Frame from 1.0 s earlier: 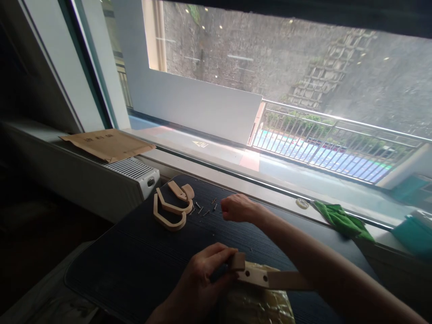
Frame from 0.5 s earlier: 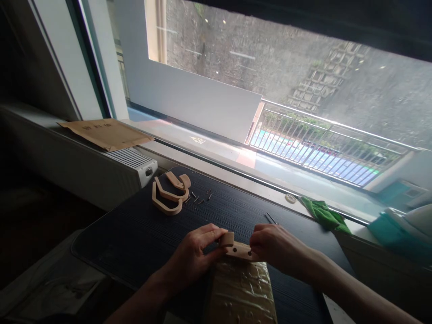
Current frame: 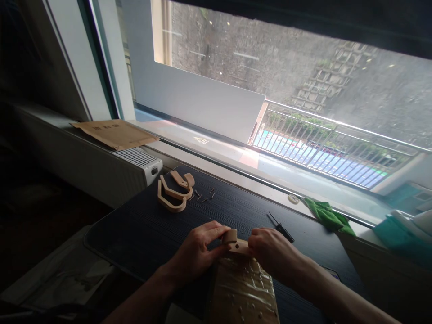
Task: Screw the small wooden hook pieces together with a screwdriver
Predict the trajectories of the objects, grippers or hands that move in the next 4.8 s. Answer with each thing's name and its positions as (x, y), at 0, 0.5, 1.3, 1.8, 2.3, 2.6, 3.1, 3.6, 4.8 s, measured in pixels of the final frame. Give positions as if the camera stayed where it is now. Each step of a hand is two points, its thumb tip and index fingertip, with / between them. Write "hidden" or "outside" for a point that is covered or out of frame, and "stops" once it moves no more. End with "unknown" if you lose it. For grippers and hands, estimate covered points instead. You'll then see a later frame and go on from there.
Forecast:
left hand: (232, 246)/(235, 235) (230, 248)/(233, 235) (238, 240)/(237, 229) (243, 234)/(240, 224) (240, 229)/(238, 222) (240, 232)/(238, 223) (241, 237)/(238, 228) (236, 248)/(236, 228) unknown
right hand: (254, 247)/(255, 260) (256, 248)/(249, 256) (262, 242)/(258, 249) (258, 243)/(254, 250) (257, 241)/(253, 248) (256, 243)/(251, 250) (256, 245)/(252, 251) (258, 247)/(252, 254) unknown

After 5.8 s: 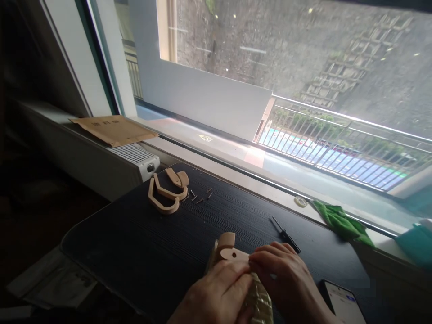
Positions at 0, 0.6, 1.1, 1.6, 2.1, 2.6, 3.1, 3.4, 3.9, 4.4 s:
wooden hook with screw holes: (240, 257) (235, 251) (237, 254) (260, 265) stops
black screwdriver: (286, 236) (286, 236) (286, 236) (286, 235) (282, 235) (286, 250) (300, 241) (277, 248) (274, 247) (266, 246)
right hand: (254, 263)/(251, 274) (258, 264)/(250, 276) (260, 268)/(244, 269) (290, 235)/(280, 222) (289, 245)/(282, 234) (289, 259)/(279, 251) (320, 267)/(300, 250) (292, 266)/(280, 268) (287, 264)/(277, 271) (278, 263)/(276, 277)

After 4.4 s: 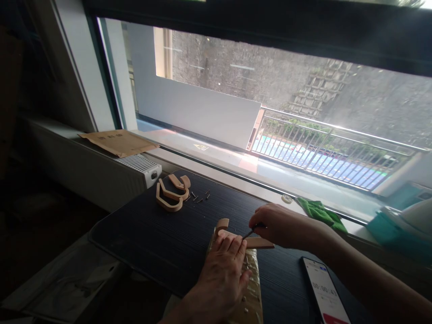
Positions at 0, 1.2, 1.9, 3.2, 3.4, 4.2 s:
right hand: (258, 230)/(257, 241) (258, 229)/(250, 235) (256, 228)/(252, 233) (258, 232)/(251, 226) (257, 227)/(252, 234) (253, 228)/(254, 225)

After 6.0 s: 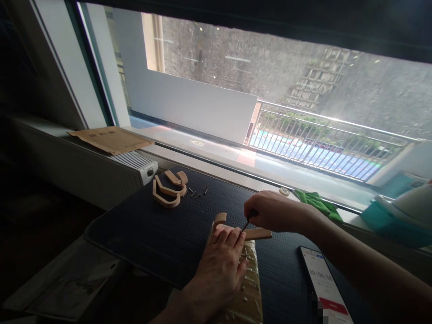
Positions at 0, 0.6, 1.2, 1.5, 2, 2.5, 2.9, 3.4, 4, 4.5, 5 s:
wooden hook with screw holes: (247, 234) (247, 233) (247, 233) (247, 233) (246, 233) (246, 234) (247, 233) (247, 233) (247, 232) (241, 234) (233, 231)
black screwdriver: (248, 222) (247, 222) (249, 223) (250, 221) (250, 220) (250, 219) (250, 220) (250, 220) (275, 217) (260, 229) (244, 231)
left hand: (251, 259)/(248, 233) (250, 259)/(248, 233) (250, 260)/(248, 233) (250, 259)/(248, 233) (250, 261)/(249, 234) (250, 260)/(249, 234) (250, 259)/(249, 234) (250, 259)/(249, 234) (249, 261)/(252, 237) (224, 233)/(228, 214) (219, 228)/(220, 206)
right hand: (254, 219)/(250, 223) (252, 219)/(250, 225) (250, 217)/(254, 222) (257, 218)/(252, 222) (256, 220)/(249, 217) (256, 220)/(251, 220) (253, 217)/(255, 222) (255, 219)/(254, 222) (279, 217)/(274, 221) (254, 230)/(251, 230) (243, 233)/(239, 236)

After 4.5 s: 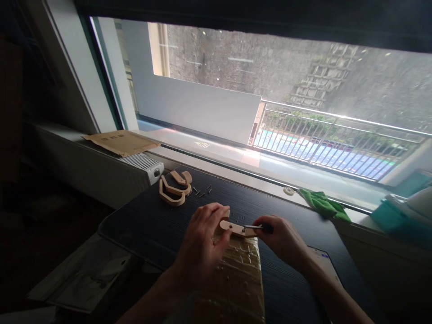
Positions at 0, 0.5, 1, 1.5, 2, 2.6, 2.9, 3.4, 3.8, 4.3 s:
black screwdriver: (262, 228) (247, 230) (271, 211) (261, 221) (257, 221) (254, 220) (254, 219) (253, 217) stops
left hand: (226, 230)/(230, 211) (222, 226)/(223, 205) (251, 274)/(251, 237) (257, 263)/(251, 231) stops
right hand: (256, 229)/(253, 228) (245, 231)/(241, 234) (277, 220)/(267, 208) (264, 221)/(261, 223) (257, 220)/(257, 224) (255, 218)/(255, 222) (256, 217)/(256, 221) (254, 213)/(254, 216) (259, 218)/(254, 219) (254, 216)/(253, 217)

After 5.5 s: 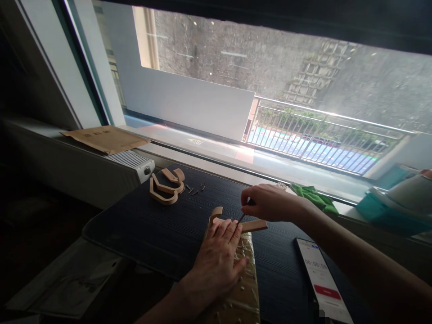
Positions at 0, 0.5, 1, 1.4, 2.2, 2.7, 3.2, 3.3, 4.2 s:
black screwdriver: (246, 211) (254, 220) hidden hidden (287, 264) (287, 264) (287, 264) (287, 264) (254, 198)
right hand: (243, 212)/(245, 209) (245, 214)/(240, 195) (268, 250)/(269, 240) (268, 225)/(260, 219) (325, 261)/(314, 253) unknown

